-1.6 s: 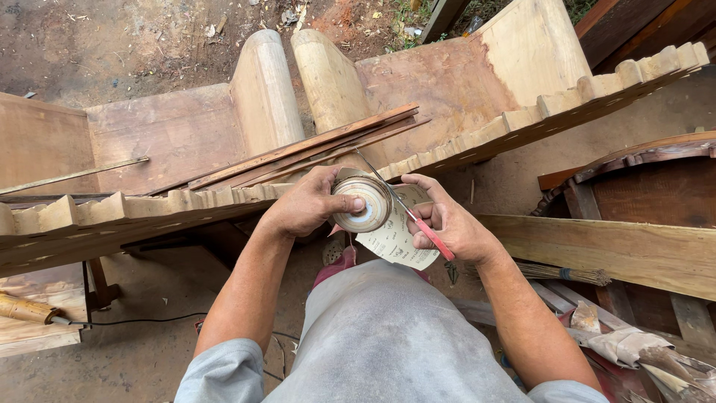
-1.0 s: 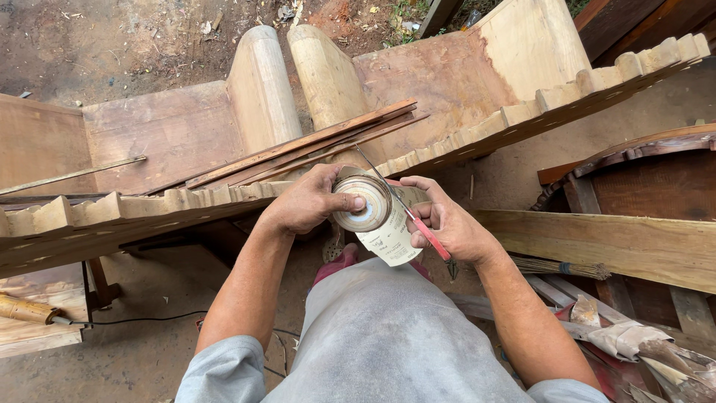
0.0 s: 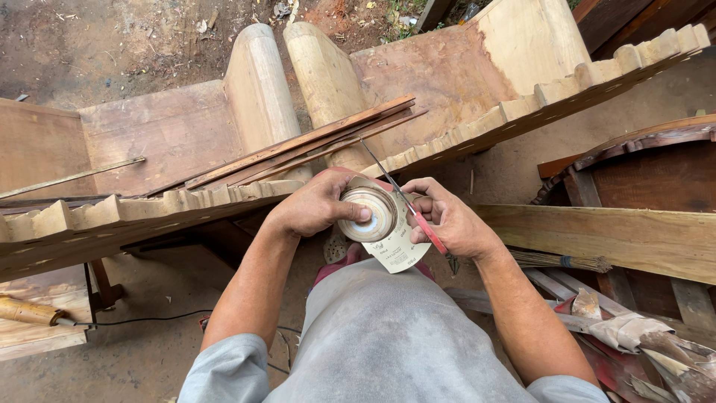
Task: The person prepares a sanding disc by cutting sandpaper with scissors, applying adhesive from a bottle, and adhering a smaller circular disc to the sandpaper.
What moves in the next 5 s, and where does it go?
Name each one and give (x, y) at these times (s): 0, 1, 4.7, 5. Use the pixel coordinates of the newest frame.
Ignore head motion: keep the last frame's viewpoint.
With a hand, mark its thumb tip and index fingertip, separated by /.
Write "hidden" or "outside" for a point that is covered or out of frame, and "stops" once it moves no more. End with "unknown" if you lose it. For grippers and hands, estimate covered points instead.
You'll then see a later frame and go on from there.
round white sanding disc pad: (367, 213) (353, 269) hidden hidden
red-handled scissors: (409, 208) (436, 271) hidden hidden
sandpaper sheet with red grit and printed white back: (398, 246) outside stops
left hand: (371, 221)/(390, 196) (355, 267)/(359, 251) unknown
right hand: (408, 243)/(403, 192) (431, 289)/(438, 278) outside outside

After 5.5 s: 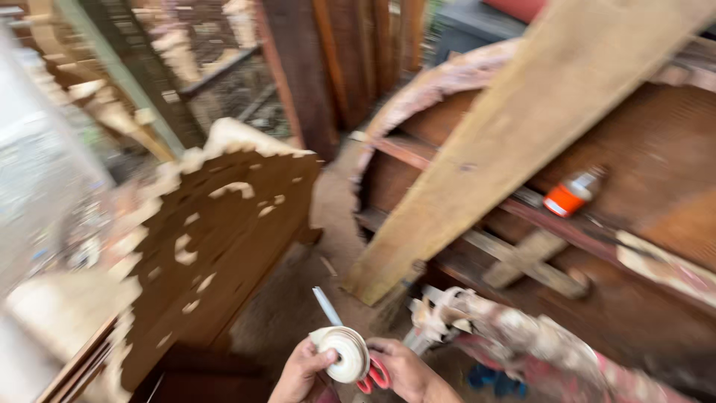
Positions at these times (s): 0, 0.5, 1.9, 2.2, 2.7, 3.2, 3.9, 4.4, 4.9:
round white sanding disc pad: (343, 355) outside outside outside outside outside outside outside outside
red-handled scissors: (347, 341) outside outside outside outside outside outside outside outside
left hand: (332, 350)/(339, 333) outside outside outside outside outside outside outside outside
right hand: (369, 351)/(355, 355) outside outside outside outside outside outside outside outside

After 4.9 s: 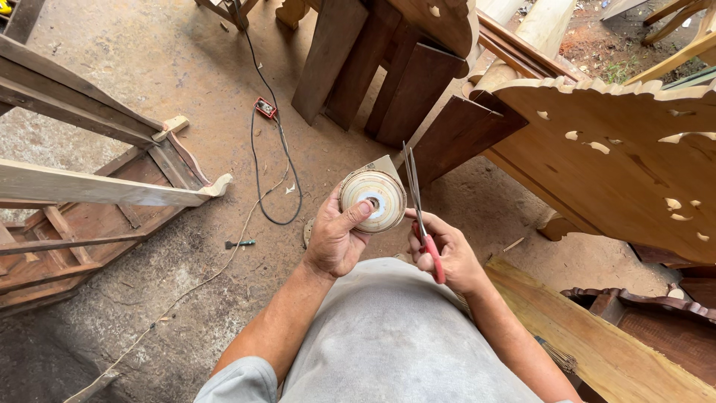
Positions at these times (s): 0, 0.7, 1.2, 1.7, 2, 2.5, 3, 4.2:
round white sanding disc pad: (373, 200) (374, 209) (388, 216) (388, 218) (389, 218) (368, 209) (371, 211) (373, 211)
red-handled scissors: (421, 222) (419, 226) (436, 185) (433, 188) (434, 187) (423, 224) (416, 227) (417, 228)
left hand: (366, 203)/(369, 178) (370, 211)/(373, 183) (378, 209)/(392, 195) (354, 193)/(389, 197) (371, 206)/(395, 200) (365, 212)/(371, 186) stops
right hand: (413, 264)/(405, 213) (421, 263)/(402, 220) (408, 221)/(420, 184) (408, 222)/(418, 187) (408, 222)/(419, 187) (421, 259)/(414, 212) (415, 268)/(402, 223) (419, 272)/(402, 222)

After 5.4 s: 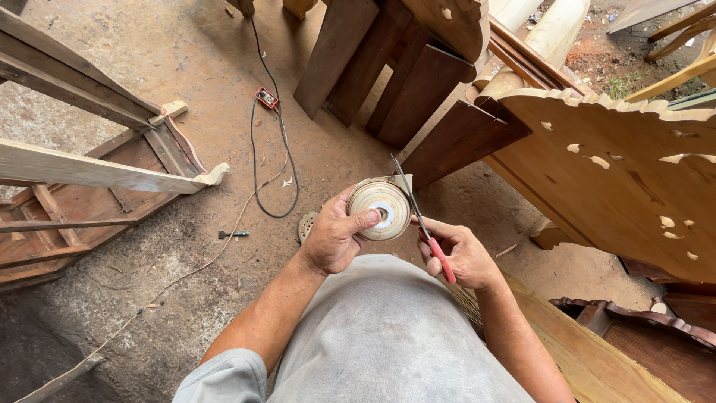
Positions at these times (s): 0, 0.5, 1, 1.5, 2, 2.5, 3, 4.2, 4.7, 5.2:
round white sanding disc pad: (379, 210) (379, 214) (380, 219) (381, 222) (380, 225) (380, 230) (381, 234) (384, 236) (385, 221) (393, 203)
red-handled scissors: (422, 225) (422, 226) (423, 228) (424, 230) (426, 232) (424, 233) (426, 235) (429, 223) (425, 200) (440, 188)
left hand: (375, 212)/(383, 189) (377, 215)/(386, 192) (380, 220)/(388, 197) (380, 224)/(390, 201) (380, 229)/(391, 205) (380, 233)/(392, 212) (381, 239)/(392, 217) (383, 243)/(398, 220) (376, 222)/(389, 202) (395, 211)/(400, 186)
right hand: (421, 267)/(409, 221) (427, 265)/(411, 221) (434, 267)/(411, 224) (437, 269)/(412, 228) (441, 273)/(414, 230) (433, 274)/(412, 230) (434, 274)/(411, 234) (431, 269)/(410, 223) (399, 230)/(405, 199) (413, 210)/(420, 190)

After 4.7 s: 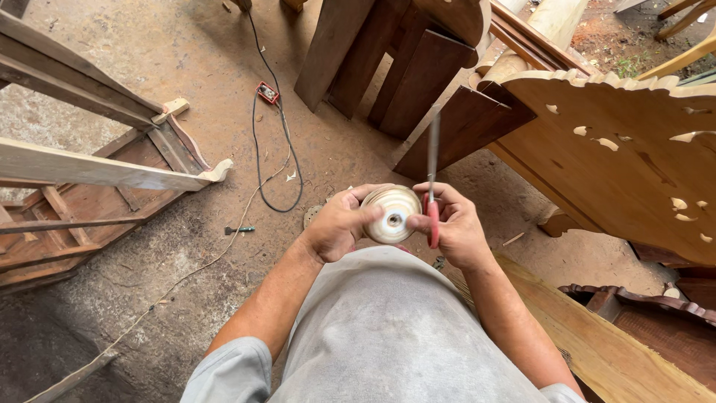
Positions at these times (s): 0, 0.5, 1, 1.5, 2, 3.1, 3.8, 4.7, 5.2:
round white sanding disc pad: (392, 214) (399, 196) (383, 195) (385, 202) (386, 208) (386, 213) (390, 217) (401, 201) (492, 247)
red-handled scissors: (432, 193) (447, 180) (437, 216) (430, 219) (428, 221) (429, 222) (431, 224) (460, 223) (557, 331)
left hand: (383, 215)/(395, 195) (402, 204)/(406, 178) (381, 199)/(387, 172) (381, 206)/(389, 180) (382, 210)/(391, 183) (382, 218)/(388, 191) (386, 224)/(395, 198) (402, 205)/(410, 189) (493, 250)/(501, 242)
right hand: (406, 223)/(411, 192) (420, 202)/(426, 183) (432, 253)/(425, 206) (417, 268)/(421, 209) (413, 270)/(418, 208) (416, 278)/(418, 204) (420, 278)/(419, 209) (460, 251)/(470, 233) (542, 349)/(547, 348)

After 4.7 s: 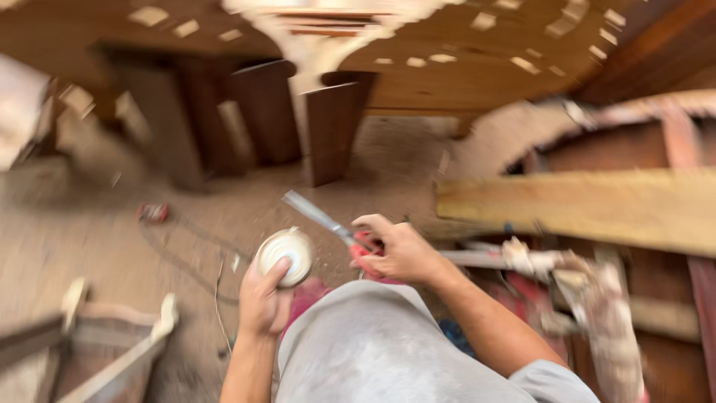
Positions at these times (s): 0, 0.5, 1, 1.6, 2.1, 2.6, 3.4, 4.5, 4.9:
round white sanding disc pad: (285, 256) (389, 221) (553, 266) (674, 302) outside (714, 279) outside outside (593, 396)
red-handled scissors: (342, 234) (476, 248) (656, 329) outside outside outside outside outside hidden
left hand: (287, 261)/(287, 237) (391, 224)/(394, 209) (559, 266)/(561, 256) (682, 300)/(678, 297) outside outside outside outside/(602, 387) (596, 396)/(576, 383)
right hand: (359, 258)/(358, 233) (479, 274)/(486, 265) (645, 350)/(647, 348) outside outside outside outside outside outside

